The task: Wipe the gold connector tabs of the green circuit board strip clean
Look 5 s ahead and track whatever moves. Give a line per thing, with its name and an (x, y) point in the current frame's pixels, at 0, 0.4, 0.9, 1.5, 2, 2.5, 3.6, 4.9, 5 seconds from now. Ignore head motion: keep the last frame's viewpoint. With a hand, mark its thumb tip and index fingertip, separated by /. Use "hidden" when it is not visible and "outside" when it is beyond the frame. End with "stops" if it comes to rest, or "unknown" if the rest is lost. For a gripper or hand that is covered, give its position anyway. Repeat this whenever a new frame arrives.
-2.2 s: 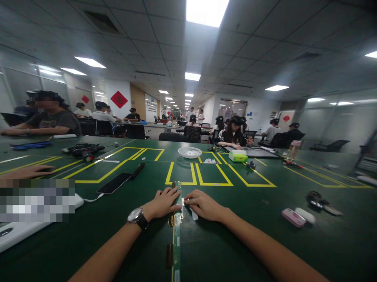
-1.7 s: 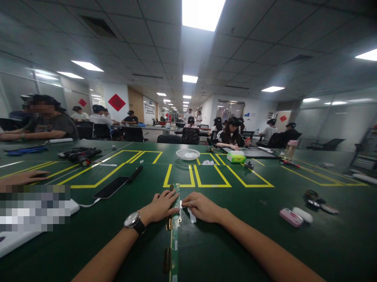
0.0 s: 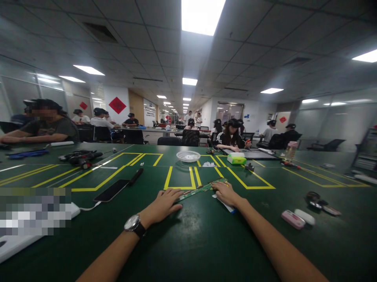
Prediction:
green circuit board strip: (200, 190) (177, 225) (177, 227) (177, 227) (178, 228) (178, 228) (177, 226) (207, 184) (207, 184)
white ribbon cable with blue tip: (224, 204) (224, 201) (222, 200) (188, 207) (190, 218) (190, 218) (194, 217) (226, 199) (225, 199)
left hand: (182, 205)/(186, 193) (181, 213)/(186, 197) (180, 210)/(183, 197) (180, 210)/(183, 197) (180, 210)/(182, 196) (180, 210)/(182, 197) (180, 209)/(183, 195) (184, 208)/(187, 194) (184, 209)/(187, 195)
right hand: (217, 192)/(210, 187) (192, 217)/(181, 213) (210, 194)/(209, 196) (191, 205)/(188, 198) (191, 210)/(185, 211) (191, 209)/(185, 209) (194, 209)/(181, 210) (225, 188)/(221, 184) (224, 189)/(220, 184)

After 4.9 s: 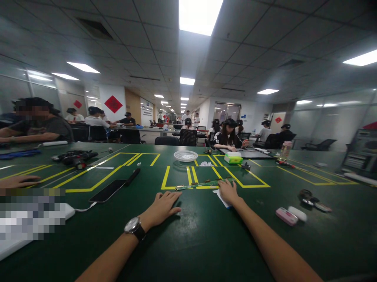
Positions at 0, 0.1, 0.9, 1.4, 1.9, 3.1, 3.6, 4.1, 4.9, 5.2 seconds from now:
green circuit board strip: (204, 184) (204, 184) (177, 222) (178, 224) (178, 225) (177, 226) (176, 226) (176, 225) (197, 196) (201, 192)
white ribbon cable with blue tip: (222, 198) (222, 198) (224, 199) (215, 194) (189, 212) (190, 215) (192, 212) (193, 212) (215, 197) (219, 195)
left hand: (181, 208)/(184, 194) (181, 209)/(184, 194) (178, 213)/(182, 198) (178, 210)/(178, 202) (178, 211)/(180, 197) (178, 211)/(181, 199) (178, 211)/(182, 200) (177, 211)/(182, 199) (178, 204)/(181, 194) (179, 205)/(181, 195)
right hand: (222, 188)/(218, 184) (221, 188)/(217, 183) (190, 214)/(179, 210) (214, 190)/(214, 191) (192, 207)/(186, 207) (191, 206)/(183, 206) (194, 205)/(181, 206) (196, 206)/(181, 205) (215, 189)/(211, 189) (221, 187)/(215, 184)

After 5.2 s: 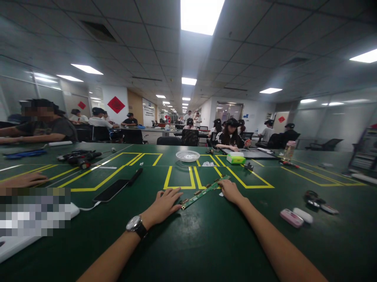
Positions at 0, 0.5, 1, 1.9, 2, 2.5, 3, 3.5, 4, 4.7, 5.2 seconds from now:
green circuit board strip: (204, 191) (204, 192) (205, 190) (192, 219) (188, 223) (182, 226) (181, 227) (181, 227) (180, 228) (178, 224) (204, 190)
white ribbon cable with blue tip: (221, 194) (222, 194) (221, 194) (231, 199) (231, 199) (221, 195) (196, 216) (193, 218) (195, 216) (196, 217) (223, 193)
left hand: (181, 205)/(184, 194) (182, 208)/(185, 196) (182, 209)/(186, 196) (182, 206)/(186, 193) (182, 209)/(186, 195) (181, 212)/(182, 200) (181, 213)/(181, 200) (182, 214)/(182, 200) (181, 214)/(183, 201) (179, 201)/(182, 192) (179, 203)/(183, 193)
right hand: (224, 187)/(218, 184) (224, 189)/(216, 183) (223, 189)/(215, 184) (205, 201)/(193, 197) (198, 208)/(184, 204) (219, 187)/(219, 187) (194, 204)/(191, 204) (190, 205)/(188, 205) (189, 206)/(185, 206) (191, 205)/(178, 206) (224, 186)/(218, 183)

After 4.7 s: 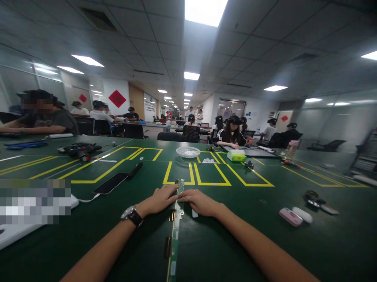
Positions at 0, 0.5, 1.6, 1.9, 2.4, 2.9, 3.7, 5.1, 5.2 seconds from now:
green circuit board strip: (177, 219) (204, 186) (176, 221) stops
white ribbon cable with blue tip: (194, 213) (223, 190) (232, 198) (220, 201) (200, 207) (193, 214) stops
left hand: (178, 197)/(181, 188) (179, 198)/(182, 188) (180, 209)/(183, 193) stops
right hand: (190, 201)/(177, 201) (224, 183)/(218, 180) (188, 211)/(175, 209) (217, 185)/(215, 184) (197, 196)/(194, 197) (190, 203)/(186, 203) stops

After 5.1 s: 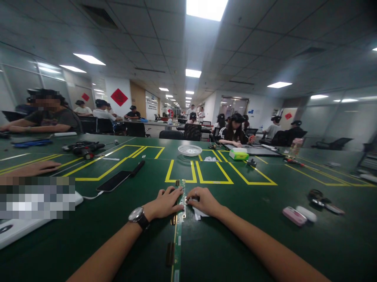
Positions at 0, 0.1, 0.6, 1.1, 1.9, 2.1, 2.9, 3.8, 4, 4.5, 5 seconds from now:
green circuit board strip: (179, 221) (179, 220) (187, 205) (202, 184) (174, 220) (176, 222) stops
white ribbon cable with blue tip: (198, 214) (198, 214) (206, 202) (220, 189) (227, 197) (227, 197) (193, 217) (192, 215) stops
left hand: (183, 207)/(186, 191) (183, 207)/(186, 191) (181, 195)/(183, 184) (183, 203)/(186, 188) (182, 207)/(186, 191) (183, 209)/(185, 190) (183, 212)/(182, 189) unknown
right hand: (189, 203)/(186, 201) (189, 203)/(186, 202) (205, 192)/(197, 191) (222, 183)/(217, 181) (194, 208)/(180, 205) (197, 199)/(190, 198) (188, 205)/(186, 204) (186, 204)/(184, 204) (186, 203)/(182, 203) (188, 203)/(184, 205) (191, 201)/(181, 204)

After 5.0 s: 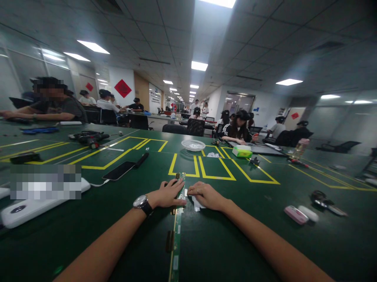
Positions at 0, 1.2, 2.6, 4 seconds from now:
green circuit board strip: (178, 215) (208, 179) (183, 211) hidden
white ribbon cable with blue tip: (197, 204) (226, 185) (237, 192) (199, 205)
left hand: (186, 203)/(187, 183) (186, 191)/(187, 178) (187, 198)/(190, 185) unknown
right hand: (195, 194)/(184, 196) (228, 178)/(222, 175) (210, 183)/(206, 182) (196, 196)/(192, 196)

